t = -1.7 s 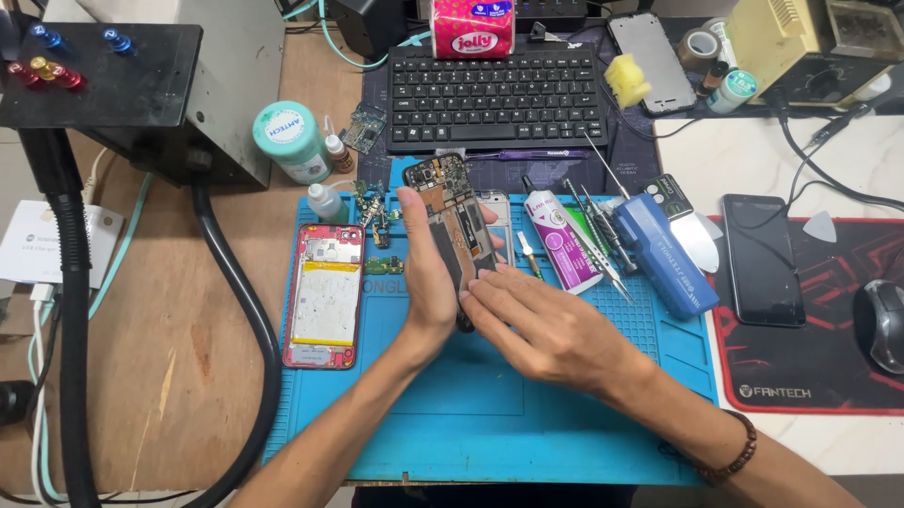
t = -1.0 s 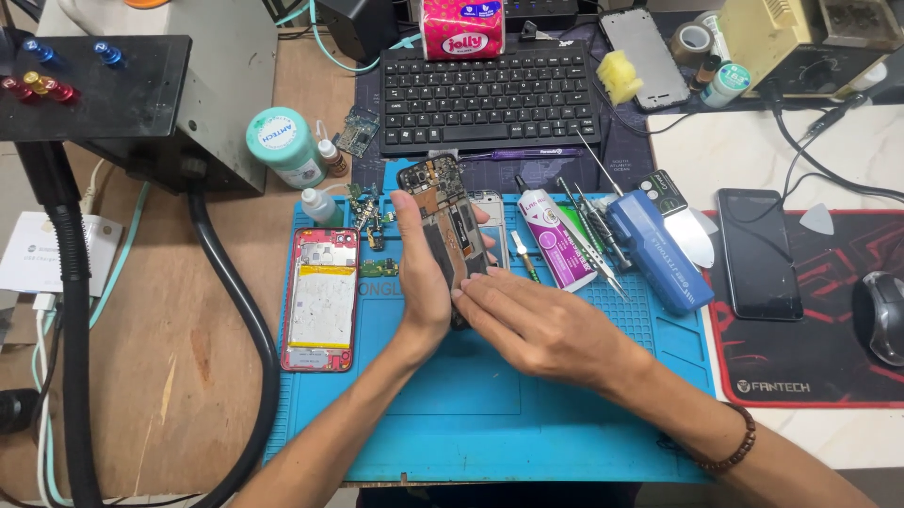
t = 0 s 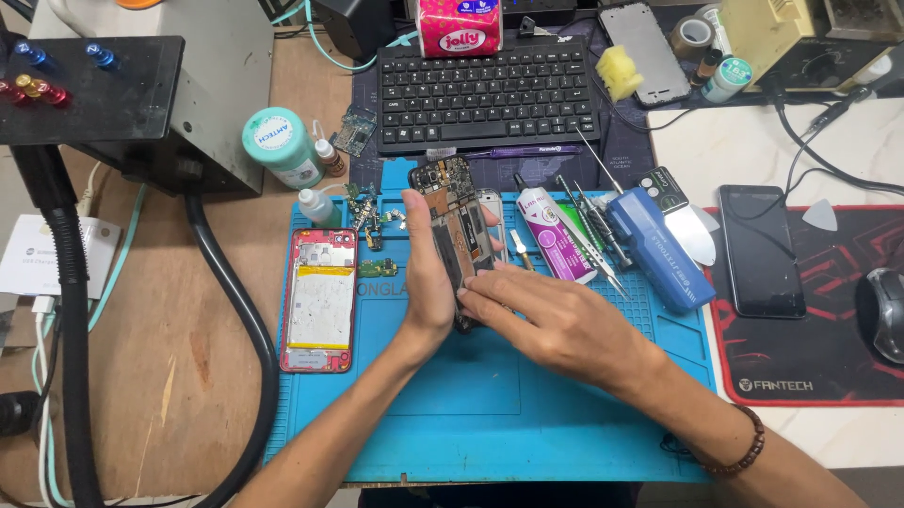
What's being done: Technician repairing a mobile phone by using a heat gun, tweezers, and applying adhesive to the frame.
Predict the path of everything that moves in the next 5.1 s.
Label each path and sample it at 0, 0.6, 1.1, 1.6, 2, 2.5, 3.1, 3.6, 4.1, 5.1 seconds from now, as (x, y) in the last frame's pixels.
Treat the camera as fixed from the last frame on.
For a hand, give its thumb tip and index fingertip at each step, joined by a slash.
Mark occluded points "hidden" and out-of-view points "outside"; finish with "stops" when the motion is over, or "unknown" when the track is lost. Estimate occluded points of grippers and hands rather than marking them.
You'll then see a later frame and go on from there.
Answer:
opened black phone chassis with orange flex cable: (455, 236) (450, 232) (453, 233) (447, 230) (454, 229) (455, 233) (444, 229) (444, 226) (449, 228) (436, 230)
left hand: (397, 201)/(494, 223) (393, 205)/(494, 217) (392, 195)/(495, 213) (392, 203)/(486, 210) (394, 197)/(496, 211) (394, 196)/(494, 215) (382, 190)/(485, 207) (385, 190)/(482, 204) (391, 199)/(485, 212) (371, 204)/(474, 208)
right hand: (482, 308)/(464, 300) (463, 311)/(460, 296) (482, 305)/(467, 297) (469, 311)/(458, 301) (465, 310)/(466, 301) (475, 302)/(476, 301) (459, 310)/(452, 294) (465, 306)/(457, 301) (464, 297)/(464, 290) (458, 317)/(459, 280)

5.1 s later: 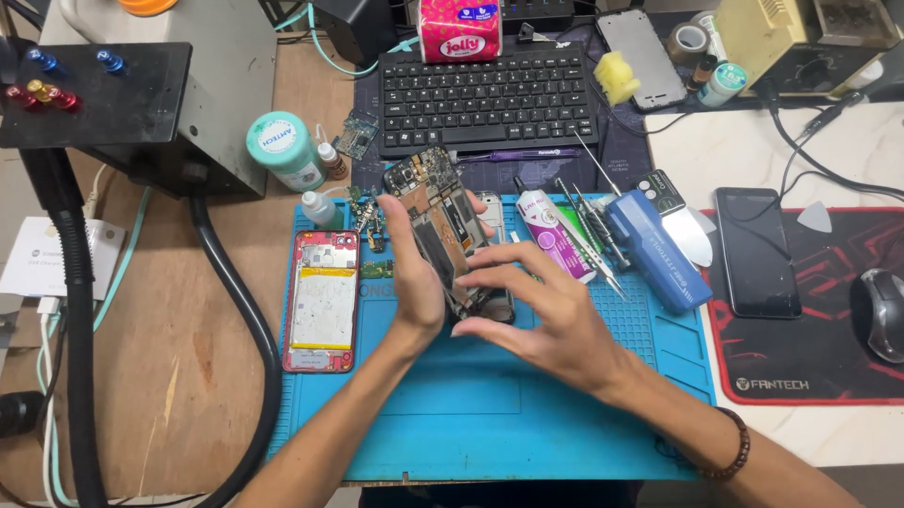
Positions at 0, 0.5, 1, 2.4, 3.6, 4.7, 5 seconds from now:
opened black phone chassis with orange flex cable: (441, 230) (443, 226) (451, 232) (449, 232) (440, 236) (465, 227) (466, 228)
left hand: (378, 204)/(478, 208) (380, 209)/(484, 205) (385, 203)/(489, 201) (382, 204)/(480, 205) (371, 212)/(471, 201) (402, 194)/(502, 196) (406, 190)/(501, 200)
right hand: (463, 315)/(464, 279) (473, 293)/(465, 287) (474, 291)/(477, 287) (465, 295)/(473, 282) (468, 279)/(467, 275) (486, 268)/(484, 271) (493, 264)/(491, 268)

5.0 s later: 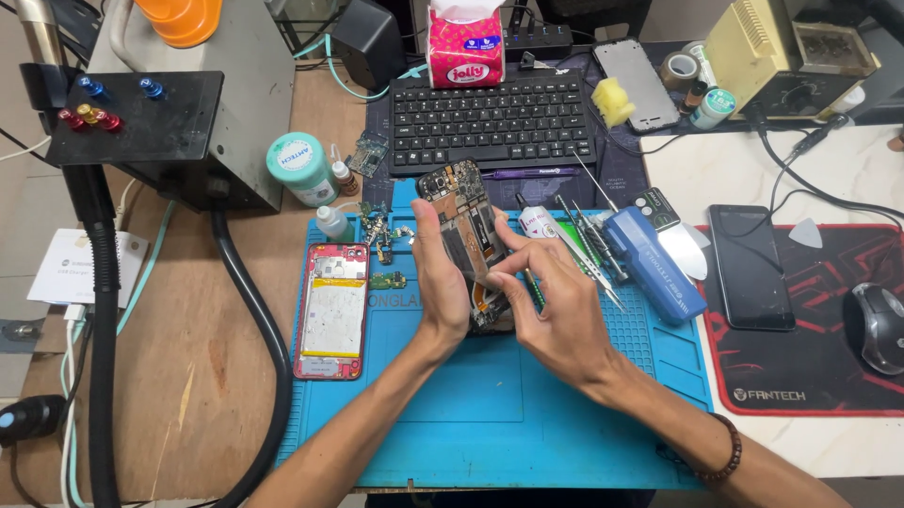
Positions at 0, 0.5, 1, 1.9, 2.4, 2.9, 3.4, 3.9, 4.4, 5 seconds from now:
opened black phone chassis with orange flex cable: (468, 241) (458, 240) (465, 243) (456, 244) (480, 233) (497, 233) (500, 227) (499, 229) stops
translucent plastic film: (469, 254) (461, 252) (467, 250) (459, 250) (484, 238) (499, 239) (501, 231) (503, 232) (507, 233) (512, 231)
left hand: (413, 206)/(500, 216) (401, 212)/(499, 216) (414, 225)/(495, 219) (402, 230)/(482, 218) (429, 212)/(509, 206) (455, 216)/(499, 191) (458, 199)/(510, 170) (452, 205)/(516, 178) (464, 203)/(518, 171) (464, 200)/(492, 165)
right hand: (493, 275)/(491, 279) (494, 263)/(489, 267) (478, 281)/(471, 258) (475, 284)/(469, 274) (503, 260)/(492, 248) (509, 262)/(515, 264) (515, 249)/(517, 253) (525, 243)/(526, 247) (534, 236)/(534, 238) (541, 231)/(539, 234)

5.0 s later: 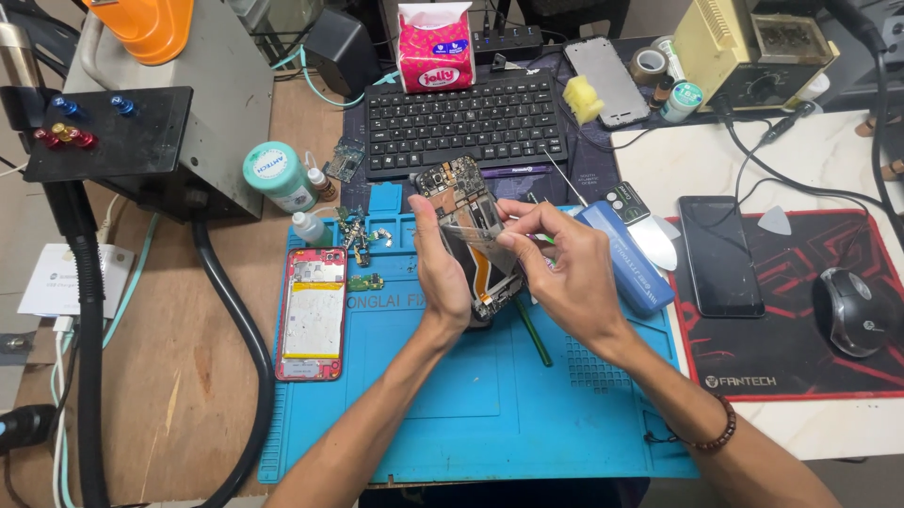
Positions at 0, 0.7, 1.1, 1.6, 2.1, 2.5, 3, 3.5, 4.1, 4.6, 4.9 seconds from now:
opened black phone chassis with orange flex cable: (469, 237) (437, 215) (438, 223) (435, 231) (442, 230) (432, 231) (429, 230) (429, 228) (422, 224) (415, 222) (413, 224)
translucent plastic film: (477, 234) (467, 217) (470, 218) (476, 229) (481, 224) (490, 222) (495, 217) (496, 216) stops
left hand: (427, 206)/(458, 170) (362, 190)/(471, 184) (379, 221)/(397, 182) (371, 220)/(466, 198) (392, 233)/(404, 195) (367, 216)/(464, 203) (368, 211)/(466, 202) (365, 201)/(469, 200) (351, 189)/(466, 199) (352, 186)/(459, 203) (343, 183)/(451, 201)
right hand: (505, 233)/(504, 236) (501, 234)/(503, 236) (481, 253)/(496, 224) (490, 248)/(493, 242) (494, 247)/(499, 248) (491, 237)/(491, 244) (502, 232)/(498, 242) (511, 233)/(508, 244) (517, 231)/(512, 244) (518, 234)/(513, 252) (526, 225)/(516, 249)

